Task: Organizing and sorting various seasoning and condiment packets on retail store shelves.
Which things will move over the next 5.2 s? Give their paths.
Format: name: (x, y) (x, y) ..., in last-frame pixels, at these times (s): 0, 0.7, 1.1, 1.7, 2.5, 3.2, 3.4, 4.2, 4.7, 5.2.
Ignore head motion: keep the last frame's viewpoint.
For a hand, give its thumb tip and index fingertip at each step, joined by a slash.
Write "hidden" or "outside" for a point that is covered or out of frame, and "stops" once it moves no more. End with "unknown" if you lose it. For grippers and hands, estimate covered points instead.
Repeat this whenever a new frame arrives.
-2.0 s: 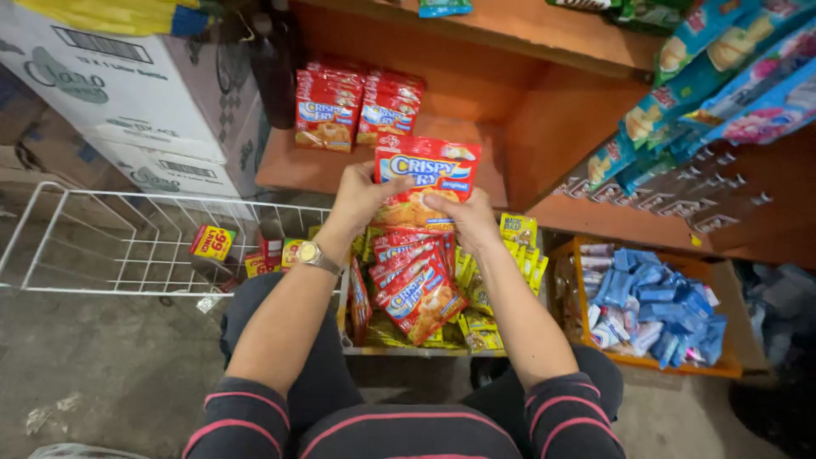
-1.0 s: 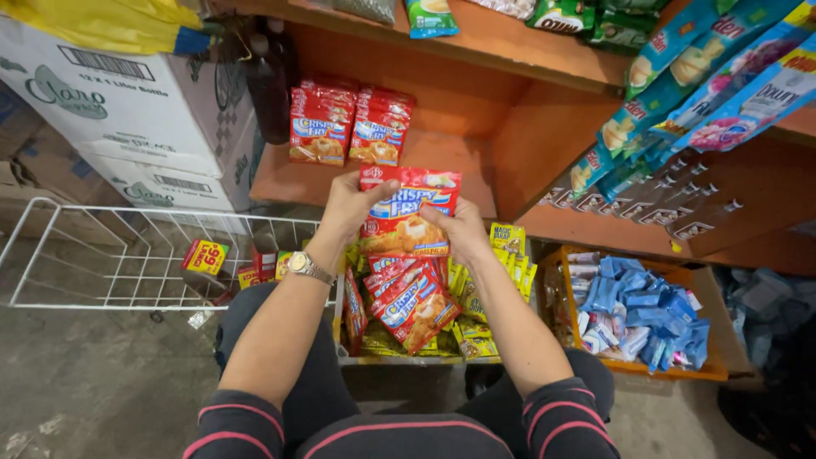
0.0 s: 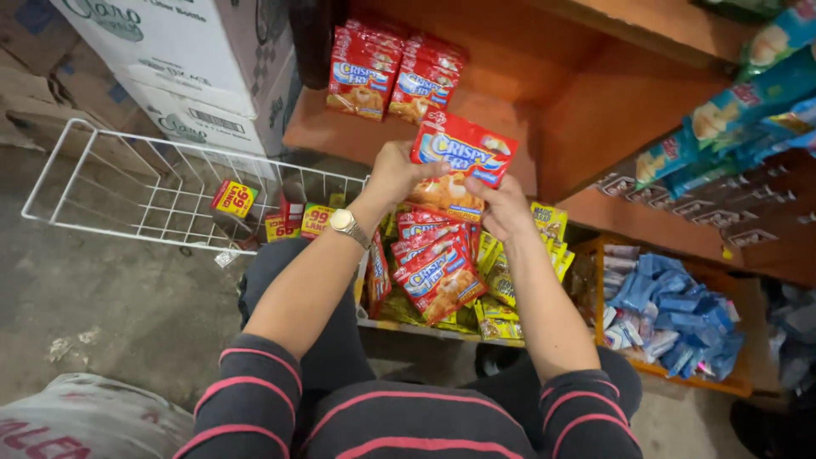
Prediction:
red Crispy Fry packet: (459, 166) (501, 124) (462, 111) (436, 105) (433, 98) (434, 88) (427, 95) stops
red Crispy Fry packet: (440, 279) (440, 279) (440, 279) (440, 279) (440, 279) (440, 279) (440, 279) (440, 279) (444, 292) (453, 265)
left hand: (448, 169)/(443, 155) (437, 233)/(441, 209) (433, 244)/(440, 206) (449, 272)/(443, 245) (440, 271)/(446, 248) (447, 272)/(452, 257) (439, 267)/(443, 245) (471, 171)/(462, 171) (434, 145)/(420, 133) (438, 150)/(421, 132)
right hand: (469, 181)/(467, 165) (501, 150)/(504, 144) (465, 129)/(468, 117) (446, 121)/(465, 108) (423, 127)/(407, 115) (429, 119)/(417, 104) (431, 118)/(421, 100) (505, 181)/(515, 152) (471, 293)/(481, 273) (485, 266)/(482, 257)

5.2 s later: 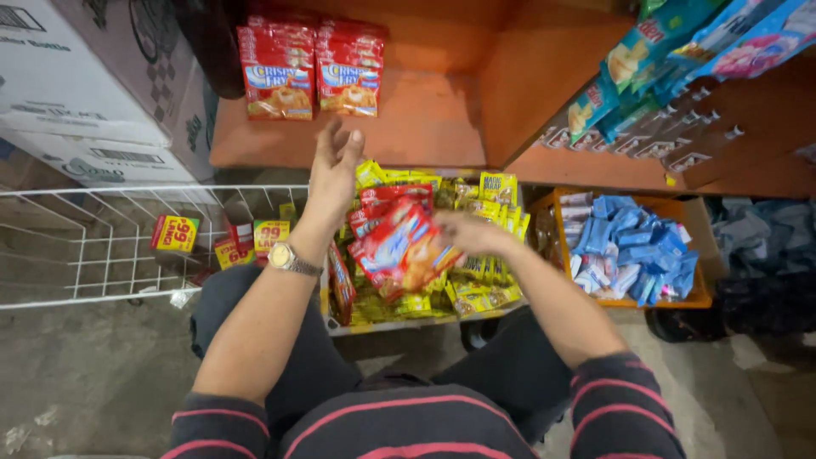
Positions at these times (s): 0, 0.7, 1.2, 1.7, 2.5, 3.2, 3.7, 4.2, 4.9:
red Crispy Fry packet: (405, 249) (442, 152) (444, 153) (454, 146) (473, 138) (434, 171) (422, 255) (411, 252) (436, 193)
left hand: (356, 141)/(339, 126) (411, 183)/(407, 165) (390, 153)/(344, 114) (377, 146)/(327, 121) (352, 138)/(300, 107) (386, 170)/(376, 169) (405, 266)/(405, 248) (396, 280)/(395, 285) (412, 234)/(394, 240)
right hand: (434, 243)/(430, 235) (445, 195)/(441, 169) (449, 185)/(449, 164) (461, 176)/(463, 160) (483, 168)/(483, 152) (451, 204)/(445, 187) (437, 275)/(431, 262) (426, 283)/(415, 264) (441, 232)/(438, 213)

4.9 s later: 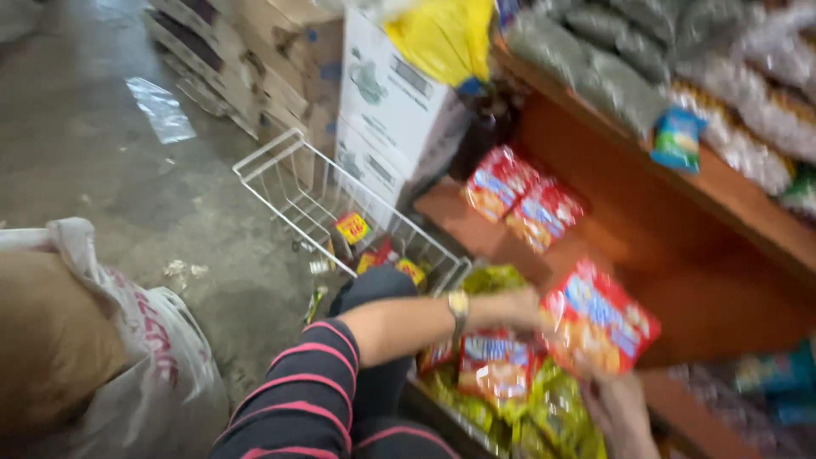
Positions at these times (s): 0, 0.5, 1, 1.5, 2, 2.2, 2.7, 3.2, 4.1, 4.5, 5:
red Crispy Fry packet: (597, 319) (580, 290) (574, 306) (567, 311) (565, 287) (579, 269) (548, 217) (536, 210) stops
red Crispy Fry packet: (495, 367) (495, 367) (495, 367) (495, 367) (495, 367) (495, 367) (495, 367) (495, 367) (495, 367) (495, 367) (513, 342)
left hand: (552, 337)/(527, 332) (568, 302)/(565, 286) (564, 302)/(561, 290) (568, 294)/(565, 285) (567, 252)/(556, 252) (560, 241)/(543, 223) (529, 303)/(547, 252) (506, 298)/(539, 265) (510, 283)/(539, 260) (516, 290)/(538, 241) (515, 283)/(527, 248)
right hand: (577, 354)/(581, 337) (574, 317)/(575, 300) (575, 320)/(578, 306) (574, 319)/(574, 308) (592, 282)/(591, 272) (612, 262)/(613, 256) (573, 209)/(572, 207) (563, 203)/(570, 204) (549, 219)/(540, 206) (600, 317)/(585, 295) (534, 358)/(558, 344)

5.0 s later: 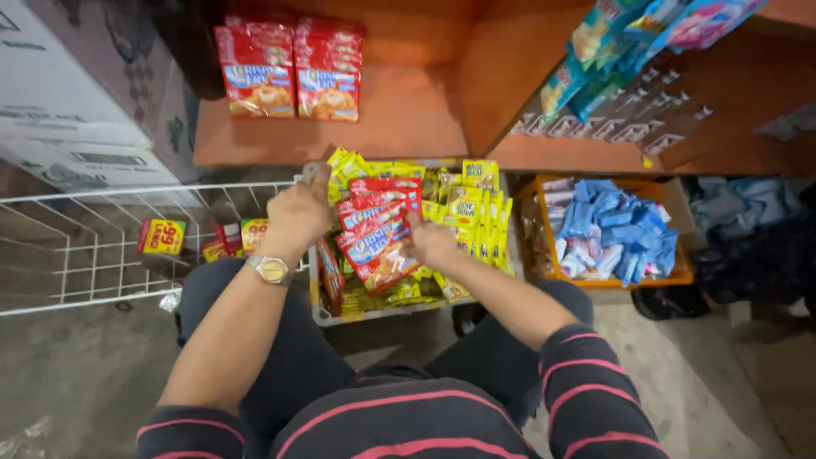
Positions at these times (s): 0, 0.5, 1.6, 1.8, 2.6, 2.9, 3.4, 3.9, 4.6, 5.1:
red Crispy Fry packet: (380, 250) (384, 261) (391, 185) (392, 175) (395, 172) (397, 177) (399, 183) (397, 194) (395, 203) (399, 205)
left hand: (335, 209)/(325, 167) (308, 200)/(311, 179) (353, 178)/(351, 177) (364, 187)/(362, 175) (387, 202)/(382, 184) (388, 197)/(384, 184) (389, 186)/(384, 175) (384, 179)/(381, 172) (382, 169)/(381, 174) (389, 192)/(385, 181)
right hand: (404, 250)/(415, 225) (407, 244)/(416, 237) (427, 184)/(412, 175) (434, 170)/(416, 165) (406, 211)/(403, 190) (407, 207)/(406, 189) (410, 196)/(406, 186) (408, 193)/(400, 185) (420, 175)/(410, 173) (414, 188)/(411, 176)

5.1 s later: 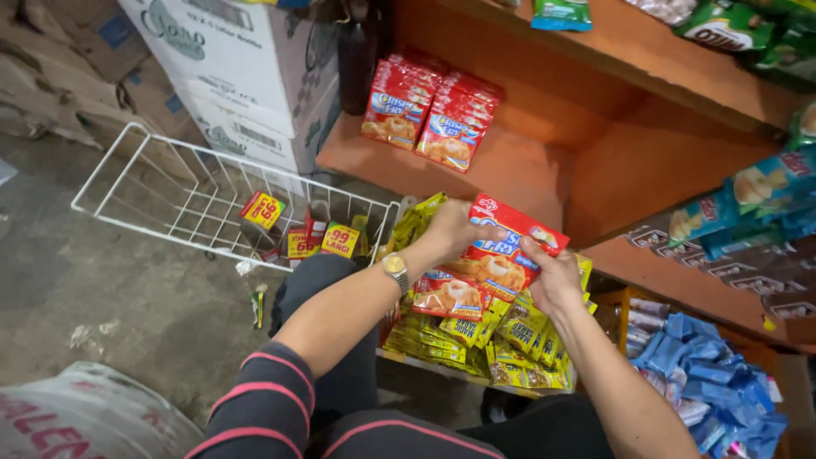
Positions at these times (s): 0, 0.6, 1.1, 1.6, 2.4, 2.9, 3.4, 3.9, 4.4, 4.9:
red Crispy Fry packet: (507, 250) (505, 226) (427, 163) (399, 134) (404, 127) (391, 117) stops
red Crispy Fry packet: (447, 293) (447, 293) (447, 293) (447, 293) (447, 293) (447, 293) (447, 293) (453, 300) (429, 318) (459, 292)
left hand: (504, 235)/(502, 223) (462, 235)/(452, 218) (387, 178)/(384, 168) (357, 144)/(351, 145) (369, 141)/(366, 140) (367, 161)/(352, 126) (456, 107)/(487, 119) (451, 236)/(434, 181) (458, 241)/(452, 203) (444, 214)/(474, 186)
right hand: (527, 240)/(528, 227) (519, 250)/(514, 234) (451, 176)/(447, 171) (419, 141)/(418, 142) (391, 145)/(393, 135) (411, 167)/(396, 145) (480, 207)/(510, 171) (486, 311)/(492, 283) (457, 299)/(462, 291) (495, 276)/(498, 265)

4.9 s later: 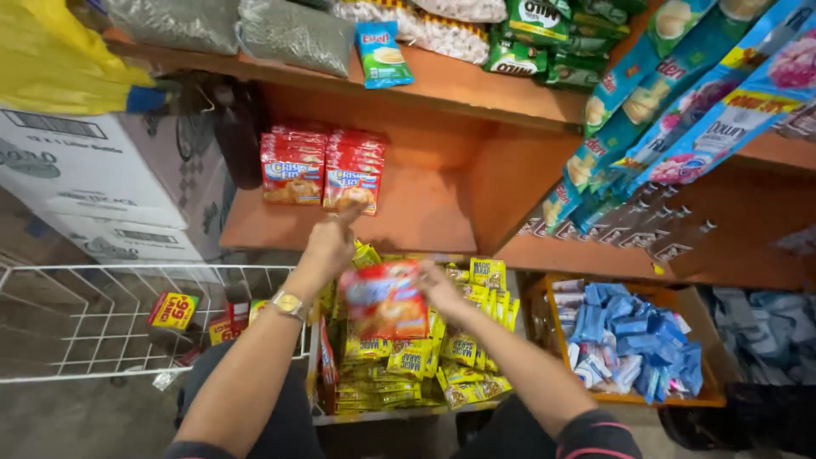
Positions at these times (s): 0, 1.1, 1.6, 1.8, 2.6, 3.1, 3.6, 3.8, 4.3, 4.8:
red Crispy Fry packet: (383, 300) (414, 243) (411, 250) (411, 254) (367, 231) (346, 193) (420, 225) (416, 232) (410, 238) (412, 246)
blue and green Eden cheese sachet: (381, 55) (381, 55) (381, 55) (381, 55) (385, 42) (393, 36) stops
left hand: (348, 236)/(365, 205) (401, 275)/(395, 274) (401, 285)/(401, 273) (402, 283)/(400, 268) (378, 251)/(355, 244) (347, 214)/(346, 198) (405, 259)/(405, 247) (404, 252)/(405, 238) (406, 246)/(404, 232) (408, 243)/(407, 233)
right hand: (412, 277)/(413, 267) (427, 285)/(425, 270) (419, 295)/(417, 277) (421, 291)/(418, 273) (402, 58)/(401, 37) (414, 186)/(417, 162) (438, 248)/(434, 234) (431, 255)/(427, 242) (421, 255)/(420, 240) (424, 252)/(422, 238)

